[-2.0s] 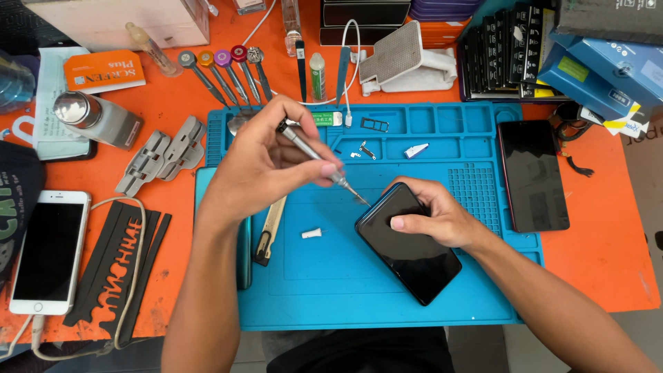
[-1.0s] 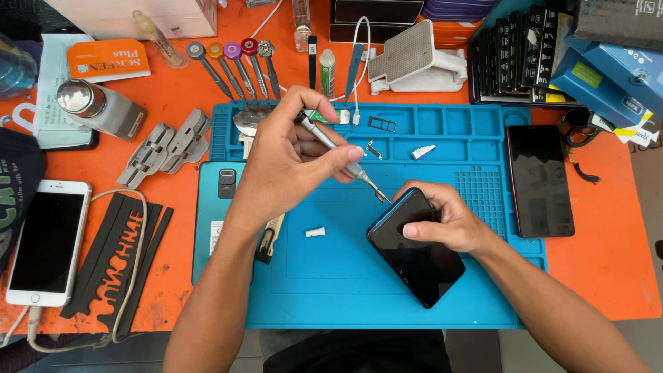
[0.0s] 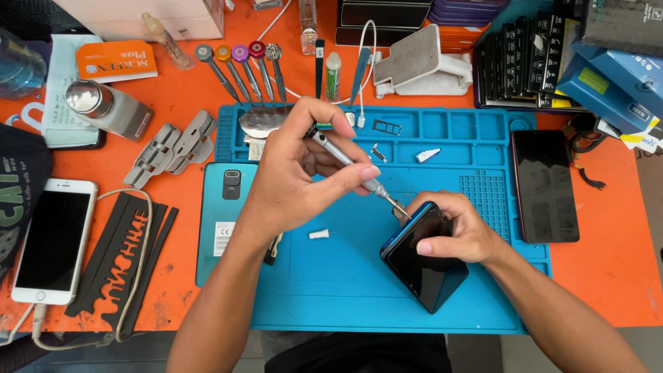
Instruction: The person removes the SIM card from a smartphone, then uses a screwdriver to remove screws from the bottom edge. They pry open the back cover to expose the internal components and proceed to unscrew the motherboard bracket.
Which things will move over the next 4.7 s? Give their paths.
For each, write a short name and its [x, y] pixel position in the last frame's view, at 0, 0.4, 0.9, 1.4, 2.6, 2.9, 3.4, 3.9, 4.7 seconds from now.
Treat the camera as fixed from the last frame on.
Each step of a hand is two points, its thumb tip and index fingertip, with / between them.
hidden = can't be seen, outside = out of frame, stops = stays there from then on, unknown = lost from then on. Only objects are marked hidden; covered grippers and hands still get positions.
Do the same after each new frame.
silver precision screwdriver: [354, 169] [353, 168] [350, 165] [346, 164] [345, 161] stops
left hand: [376, 168]/[346, 140] [373, 171]/[346, 143] [367, 170]/[340, 145] [364, 165]/[337, 149] [360, 162]/[336, 144] [363, 167]/[338, 140] [367, 153]/[339, 135] [361, 145]/[338, 127] [361, 147]/[339, 128]
right hand: [418, 246]/[406, 230] [410, 239]/[401, 226] [397, 235]/[392, 227] [397, 235]/[390, 226] [395, 232]/[392, 224] [398, 231]/[391, 218] [396, 230]/[388, 214] [398, 225]/[390, 212] [399, 224]/[391, 212]

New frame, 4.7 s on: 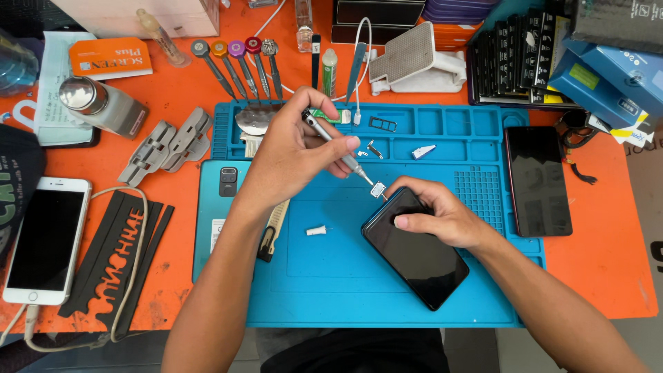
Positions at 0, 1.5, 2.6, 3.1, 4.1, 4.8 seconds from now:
black-screen smartphone: [415, 249] [412, 249] [411, 248] [411, 247] [427, 179] [395, 179]
silver precision screwdriver: [342, 153] [357, 164] [361, 165] [350, 152] [312, 184] [312, 184]
left hand: [358, 141]/[335, 122] [370, 159]/[351, 135] [387, 165]/[360, 140] [375, 156]/[353, 122] [352, 171]/[346, 170] [381, 182]/[379, 163]
right hand: [395, 219]/[387, 208] [396, 195]/[390, 199] [389, 203]/[391, 202] [389, 216]/[391, 184] [468, 139]/[464, 130] [432, 205]/[427, 148]

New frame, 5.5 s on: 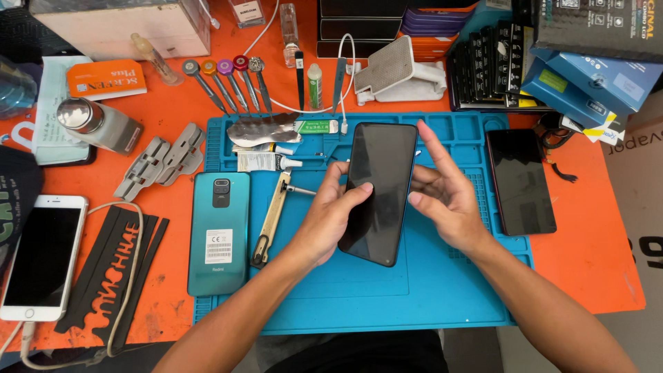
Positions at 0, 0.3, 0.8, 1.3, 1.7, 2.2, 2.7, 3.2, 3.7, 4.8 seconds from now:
black-screen smartphone: [377, 193] [380, 194] [377, 191] [383, 205] [372, 206] [366, 223] [365, 248] [380, 151] [368, 184] [381, 194]
left hand: [367, 185]/[365, 174] [369, 186]/[367, 174] [369, 185]/[366, 172] [375, 195]/[370, 180] [371, 195]/[360, 180] [374, 219]/[356, 200] [384, 247]/[355, 220] [371, 186]/[324, 125] [402, 230]/[328, 127] [413, 260]/[357, 144]
right hand: [409, 196]/[422, 127] [408, 192]/[424, 126] [407, 200]/[421, 134] [437, 167]/[428, 148] [431, 174]/[425, 159] [412, 186]/[399, 181] [398, 226]/[364, 194] [408, 205]/[410, 147] [395, 222]/[390, 175] [409, 199]/[407, 185]

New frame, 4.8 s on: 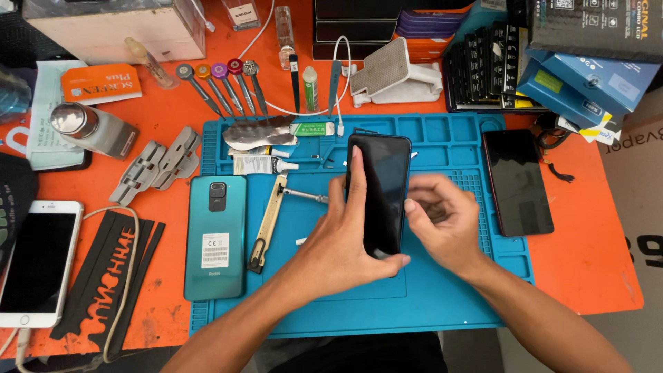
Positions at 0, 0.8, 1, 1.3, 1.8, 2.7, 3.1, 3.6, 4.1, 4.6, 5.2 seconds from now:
black-screen smartphone: [378, 197] [386, 201] [385, 202] [386, 210] [378, 205] [372, 213] [377, 221] [379, 230] [366, 230] [352, 246] [380, 233]
left hand: [411, 263]/[354, 146] [406, 268]/[367, 153] [402, 269]/[367, 155] [406, 276]/[372, 160] [370, 273]/[374, 158] [347, 281]/[380, 170] [352, 283]/[390, 183] [342, 283]/[393, 192] [323, 266]/[387, 194] [324, 254]/[399, 220] [347, 284]/[390, 188]
right hand: [407, 202]/[404, 187] [421, 178]/[419, 141] [423, 176]/[417, 147] [430, 169]/[420, 154] [427, 170]/[426, 169] [415, 184]/[433, 169] [418, 188]/[412, 162] [417, 188]/[399, 179] [412, 193]/[403, 189] [413, 222]/[417, 201] [428, 178]/[409, 177]

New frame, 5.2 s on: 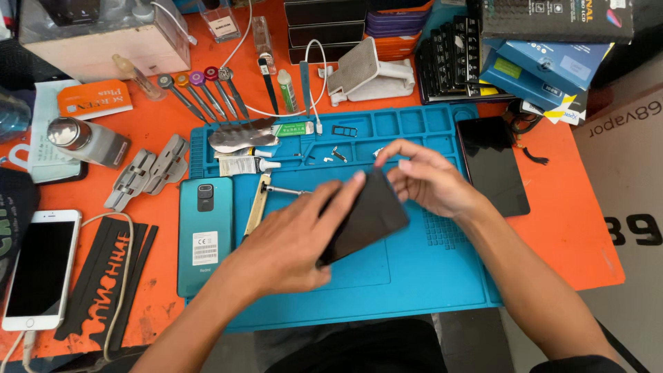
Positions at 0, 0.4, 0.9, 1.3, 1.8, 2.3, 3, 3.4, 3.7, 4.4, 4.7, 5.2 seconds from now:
black-screen smartphone: [354, 219] [360, 208] [359, 209] [358, 211] [355, 214] [354, 215] [343, 214] [337, 214] [337, 213] [326, 208] [328, 210] [330, 212]
left hand: [327, 269]/[360, 176] [383, 253]/[337, 155] [377, 256]/[328, 165] [367, 263]/[331, 168] [354, 269]/[335, 170] [358, 263]/[332, 168] [352, 248]/[331, 168] [349, 248]/[331, 169] [350, 249]/[325, 164] [331, 239]/[321, 165] [334, 243]/[322, 166] [338, 243]/[320, 165]
right hand: [397, 165]/[381, 165] [393, 164]/[377, 138] [394, 164]/[377, 151] [393, 165]/[380, 162] [391, 175]/[405, 159] [386, 159]/[368, 154] [379, 168]/[361, 148] [380, 167]/[362, 146] [380, 168]/[361, 145] [385, 178]/[375, 180] [380, 197]/[377, 196] [377, 202]/[367, 209]

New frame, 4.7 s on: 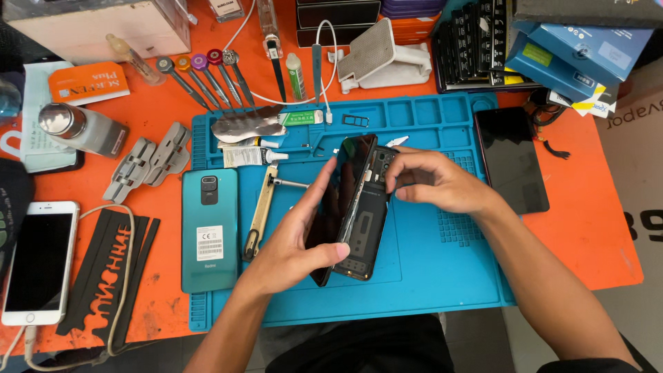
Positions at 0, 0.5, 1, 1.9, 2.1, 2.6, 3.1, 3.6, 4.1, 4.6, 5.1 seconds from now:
black-screen smartphone: [341, 208] [343, 210] [335, 205] [350, 244] [347, 250] stops
phone back cover with black interior: [369, 213] [372, 215] [363, 215] [409, 249] stops
silver precision screwdriver: [295, 183] [295, 183] [295, 183] [295, 183] [295, 183] [295, 183] [295, 183] [319, 186] [316, 160] [343, 176] [361, 201]
left hand: [350, 245]/[335, 160] [353, 245]/[333, 160] [329, 235]/[336, 163] [353, 251]/[344, 208] [349, 263]/[323, 210] [351, 263]/[318, 218] [285, 191]/[305, 162] [296, 190]/[304, 173] [301, 164]/[296, 154] [328, 177]/[312, 152] [352, 208]/[352, 180]
right hand: [394, 193]/[391, 193] [392, 200]/[381, 206] [395, 220]/[385, 210] [439, 240]/[434, 240] [436, 239]/[430, 240] [438, 233]/[432, 238] [434, 237]/[425, 235] stops

